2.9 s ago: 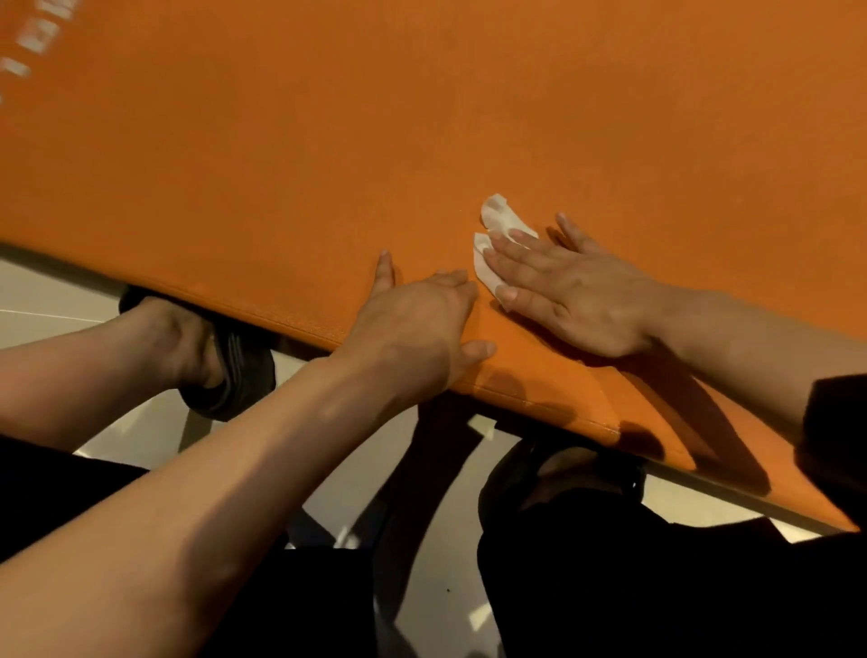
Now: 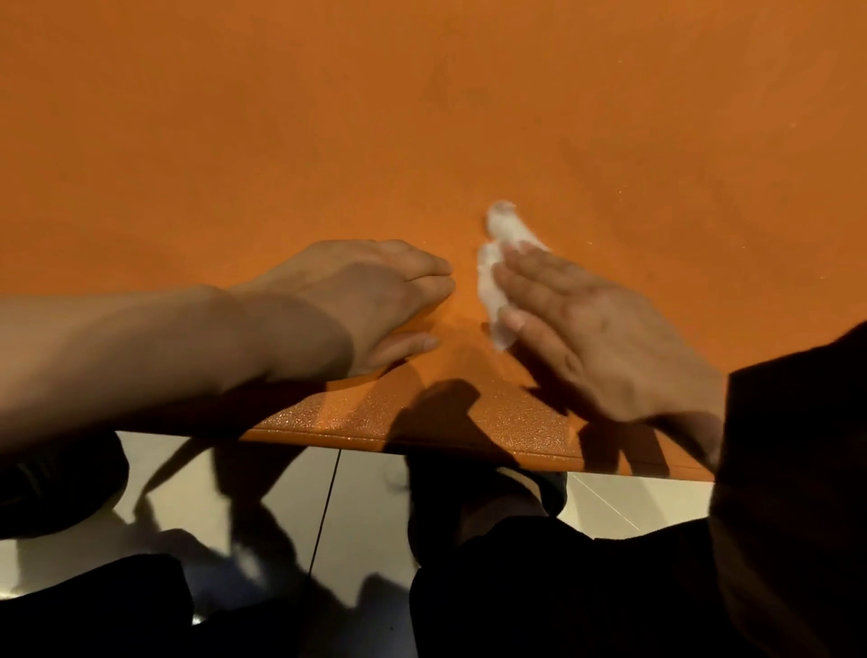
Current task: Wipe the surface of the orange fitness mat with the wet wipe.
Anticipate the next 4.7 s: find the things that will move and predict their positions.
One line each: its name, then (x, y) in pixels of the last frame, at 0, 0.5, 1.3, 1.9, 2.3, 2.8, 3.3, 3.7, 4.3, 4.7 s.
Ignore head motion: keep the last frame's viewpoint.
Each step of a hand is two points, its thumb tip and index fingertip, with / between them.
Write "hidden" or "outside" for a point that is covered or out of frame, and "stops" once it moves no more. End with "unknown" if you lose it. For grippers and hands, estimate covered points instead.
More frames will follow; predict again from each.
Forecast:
white wet wipe: (504, 265) (551, 220) (480, 175) (533, 88) (512, 38) outside outside outside outside outside
left hand: (441, 328)/(444, 288) (470, 296)/(485, 228) (478, 252)/(451, 211) (475, 178)/(473, 121) (471, 131)/(475, 70) (482, 72)/outside (489, 42)/outside (497, 23)/outside (520, 10)/outside (527, 8)/outside
right hand: (508, 321)/(488, 262) (548, 254)/(534, 213) (475, 207)/(467, 184) (528, 116)/(524, 100) (508, 80)/(508, 42) (531, 8)/outside outside outside outside outside

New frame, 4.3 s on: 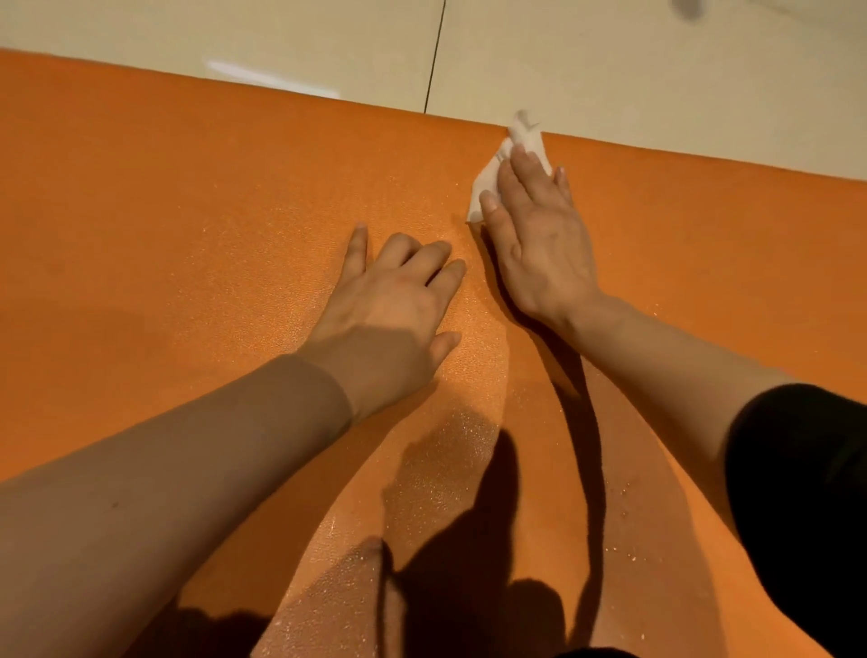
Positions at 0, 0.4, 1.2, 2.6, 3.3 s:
white wet wipe: (509, 167) (570, 149) (517, 199) (493, 413) (584, 536)
left hand: (468, 325)/(469, 243) (475, 316)/(476, 245) (448, 365)/(462, 274) (452, 586)/(451, 486) outside/(428, 595)
right hand: (485, 196)/(500, 159) (549, 167)/(574, 137) (503, 241)/(521, 186) (466, 483)/(477, 395) (527, 615)/(542, 506)

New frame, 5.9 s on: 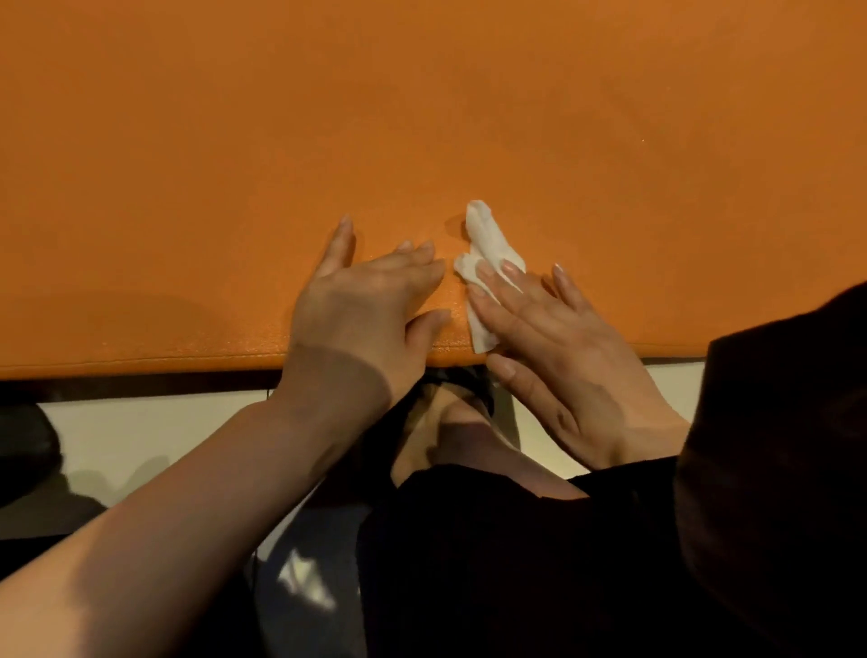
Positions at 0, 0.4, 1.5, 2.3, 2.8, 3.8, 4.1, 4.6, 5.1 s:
white wet wipe: (486, 269) (469, 245) (409, 180) (464, 119) (426, 58) outside outside outside outside
left hand: (442, 318)/(437, 272) (445, 302)/(445, 257) (405, 220)/(392, 159) (414, 214)/(394, 142) (404, 144)/(383, 77) (407, 63)/outside outside outside outside
right hand: (489, 329)/(485, 284) (455, 314)/(457, 265) (388, 214)/(400, 198) (451, 160)/(447, 129) (409, 109)/(414, 79) outside outside outside outside

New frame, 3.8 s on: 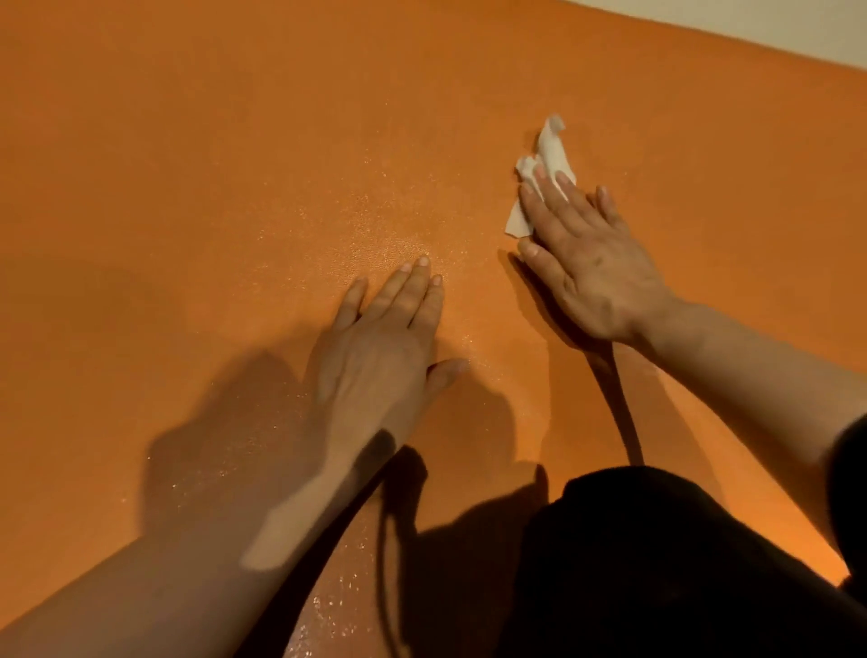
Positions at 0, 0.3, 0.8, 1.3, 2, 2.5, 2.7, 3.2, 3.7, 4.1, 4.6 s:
white wet wipe: (540, 178) (489, 129) (553, 56) (569, 11) outside (523, 71) (635, 94) (617, 139) (537, 207) (565, 269) (535, 365)
left hand: (473, 344)/(440, 255) (459, 225)/(446, 134) (471, 173)/(470, 69) (463, 201)/(482, 88) (476, 223)/(481, 89) (483, 216)/(476, 101) (494, 255)/(489, 146) (508, 341)/(480, 217) (519, 396)/(482, 284) (510, 437)/(477, 335) (515, 488)/(490, 396)
right hand: (526, 244)/(526, 182) (486, 187)/(478, 135) (532, 100)/(538, 55) (541, 48)/(556, 7) (506, 44)/outside (504, 132)/(502, 82) (590, 132)/(619, 93) (561, 169)/(589, 135) (499, 257)/(519, 200) (528, 318)/(543, 259) (513, 427)/(511, 359)

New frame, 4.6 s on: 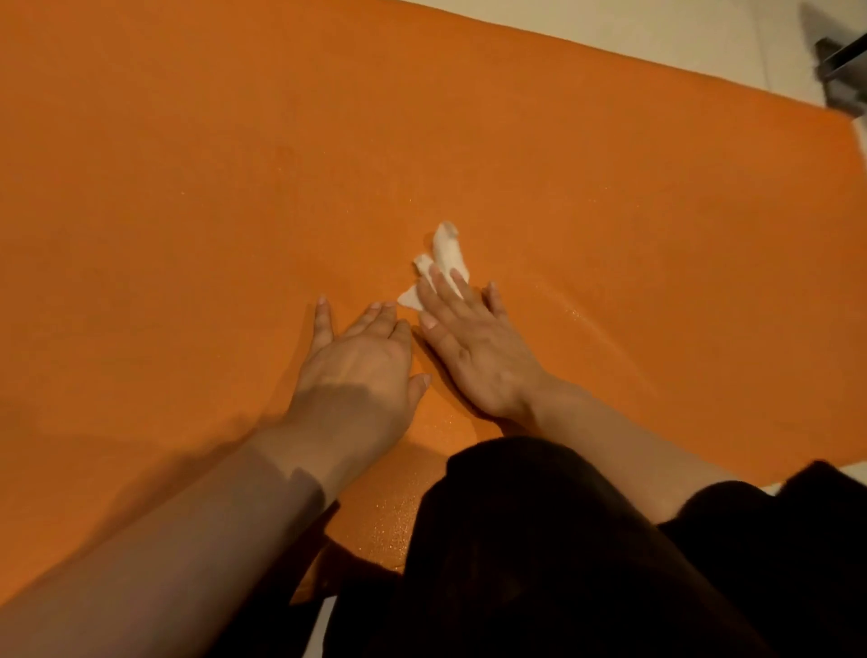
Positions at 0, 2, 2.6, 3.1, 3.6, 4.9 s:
white wet wipe: (438, 269) (588, 378) hidden (363, 540) (440, 543) (363, 427)
orange fitness mat: (406, 271) (362, 218) (325, 41) (349, 252) (342, 268) (321, 288)
left hand: (430, 362)/(405, 300) (519, 479)/(583, 372) unknown
right hand: (424, 316)/(421, 273) (605, 512)/(587, 428) unknown

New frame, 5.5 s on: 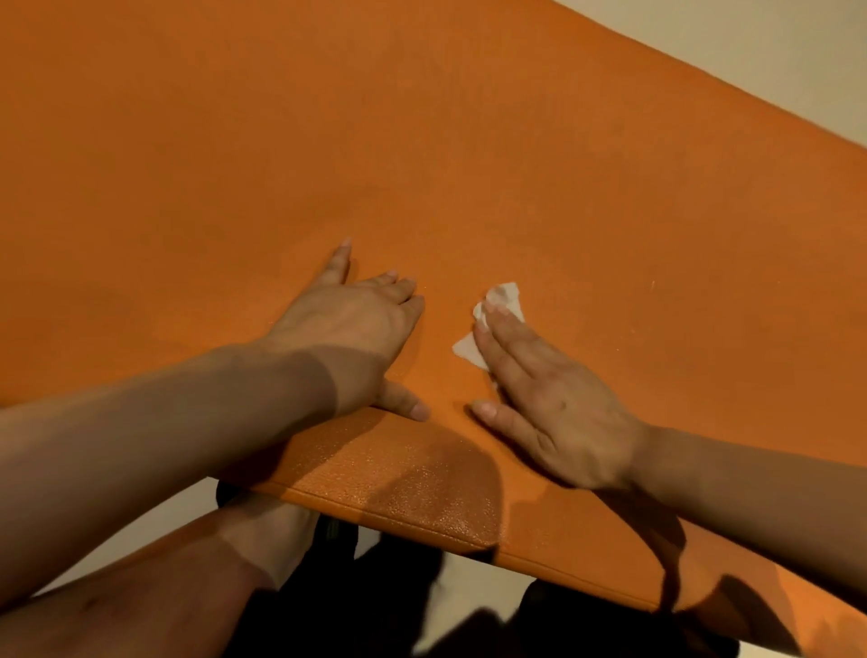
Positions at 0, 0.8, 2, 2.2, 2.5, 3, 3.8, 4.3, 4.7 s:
white wet wipe: (490, 323) (515, 265) (544, 152) (491, 159) (541, 117) (519, 94) (571, 35) (587, 15) (670, 58)
left hand: (429, 415)/(426, 285) (451, 333)/(433, 247) (451, 268)/(473, 151) (450, 267)/(472, 148) (468, 206)/(467, 116) (479, 171)/(478, 82) (486, 132)/(484, 42) (529, 132)/(532, 46) (530, 157)/(539, 70)
right hand: (476, 403)/(479, 316) (499, 334)/(492, 264) (526, 199)/(530, 149) (472, 213)/(477, 160) (512, 160)/(526, 117) (496, 132)/(503, 97) (535, 66)/(558, 28) (557, 34)/(579, 7) (633, 70)/(664, 51)

